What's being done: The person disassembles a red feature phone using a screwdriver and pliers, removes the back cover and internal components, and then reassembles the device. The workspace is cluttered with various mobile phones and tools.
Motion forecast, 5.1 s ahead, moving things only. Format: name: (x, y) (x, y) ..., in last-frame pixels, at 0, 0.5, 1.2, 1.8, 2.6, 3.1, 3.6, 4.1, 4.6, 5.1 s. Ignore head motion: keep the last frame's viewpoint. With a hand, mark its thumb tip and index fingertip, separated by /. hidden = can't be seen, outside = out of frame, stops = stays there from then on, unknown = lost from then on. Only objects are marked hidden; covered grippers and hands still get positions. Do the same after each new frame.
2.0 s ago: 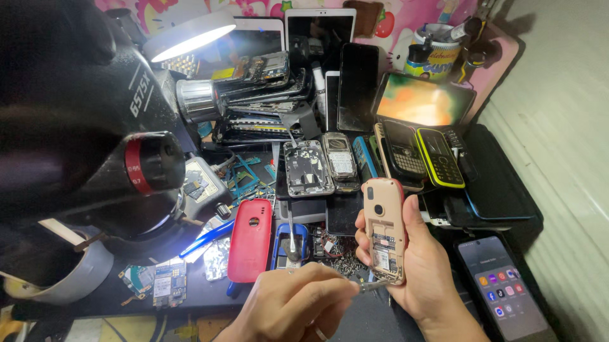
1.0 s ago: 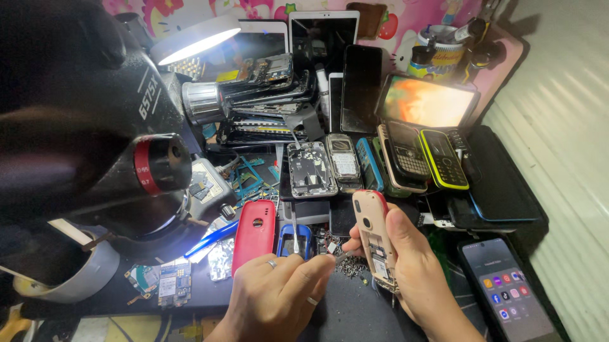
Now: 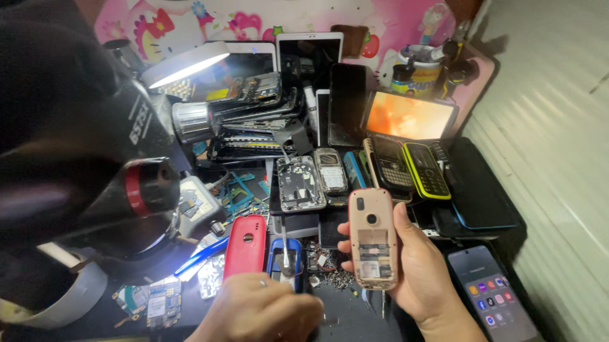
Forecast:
beige feature phone body: (372, 238) (373, 237) (359, 246) (353, 251) (369, 233) (377, 232) (382, 231) (439, 212) (382, 232) (390, 224)
red phone front housing: hidden hidden hidden hidden (378, 242) (386, 241) (391, 241) (451, 226) (393, 241) (399, 237)
thin metal pry tool: (285, 244) (285, 244) (285, 244) (285, 244) (285, 244) (285, 244) (285, 244) (285, 244) (281, 230) outside
left hand: (308, 312)/(310, 306) outside (345, 315)/(346, 293) (331, 299)/(335, 293) (278, 266)/(276, 251) (245, 278)/(247, 263) (277, 328)/(274, 318) (313, 324)/(313, 315) (289, 272)/(291, 255) (318, 317)/(321, 306)
right hand: (404, 206)/(358, 209) (403, 205)/(357, 205) (391, 212)/(345, 215) (385, 221)/(351, 208) (382, 229)/(381, 193) (390, 226)/(389, 191) (398, 225)/(394, 190) (464, 203)/(444, 179) (399, 218)/(389, 189) (407, 214)/(399, 185)

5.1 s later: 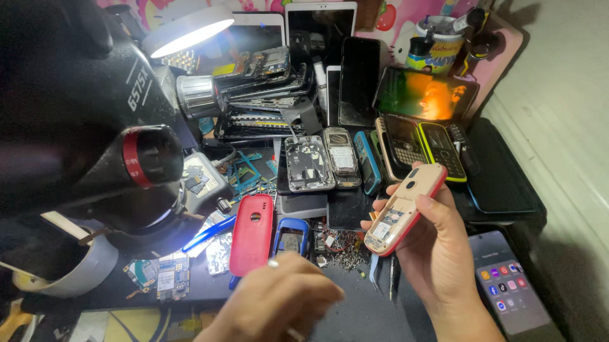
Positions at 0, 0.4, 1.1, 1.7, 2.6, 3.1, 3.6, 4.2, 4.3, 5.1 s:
beige feature phone body: (404, 208) (397, 210) (374, 219) (359, 253) (376, 229) (381, 229) (383, 244) (380, 225) (381, 224) (340, 248)
red phone front housing: (413, 221) (407, 222) (389, 225) (371, 253) (387, 237) (394, 237) (392, 235) (390, 232) (391, 232) (347, 254)
thin metal pry tool: (295, 333) (288, 311) (276, 272) (281, 265) (290, 267) (287, 266) (356, 315) (348, 306) (338, 304) (253, 290)
left hand: (326, 301)/(329, 289) (338, 319)/(354, 300) (305, 269)/(287, 254) (307, 256)/(298, 248) (314, 272)/(305, 258) (322, 272)/(304, 260) (368, 315)/(343, 319) (352, 294)/(341, 275) (351, 290)/(335, 289) (300, 273)/(291, 261)
right hand: (423, 198)/(416, 167) (415, 203)/(412, 170) (380, 222)/(394, 177) (362, 244)/(356, 192) (383, 216)/(392, 173) (386, 221)/(407, 176) (397, 230)/(412, 192) (369, 233)/(417, 190) (369, 233)/(414, 190) (326, 265)/(363, 201)

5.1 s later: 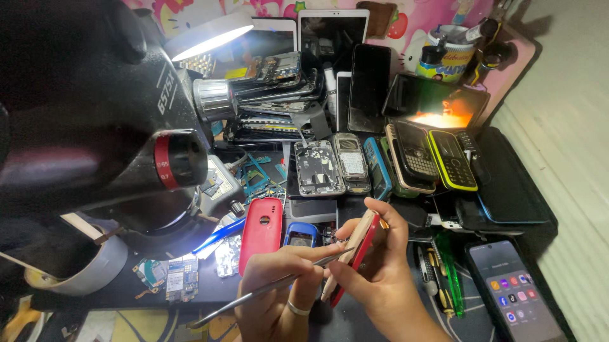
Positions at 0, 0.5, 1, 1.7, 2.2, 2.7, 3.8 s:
beige feature phone body: (349, 251) (345, 255) (336, 243) (342, 254) (292, 252) (216, 260) (313, 270)
red phone front housing: (358, 257) (351, 256) (354, 253) (361, 258) (390, 243) (318, 258) (253, 222)
thin metal pry tool: (266, 290) (274, 300) (291, 281) (310, 260) (249, 288) (168, 325) (265, 252)
left hand: (312, 274)/(303, 263) (323, 277)/(313, 268) (330, 276)/(329, 268) (322, 256)/(315, 240) (284, 245)/(275, 242) (220, 277)/(196, 261) (293, 254)/(301, 241)
right hand: (336, 267)/(373, 205) (327, 280)/(364, 213) (333, 275)/(364, 215) (340, 268)/(367, 206) (388, 229)/(386, 193) (323, 248)/(331, 196) (347, 266)/(322, 241)

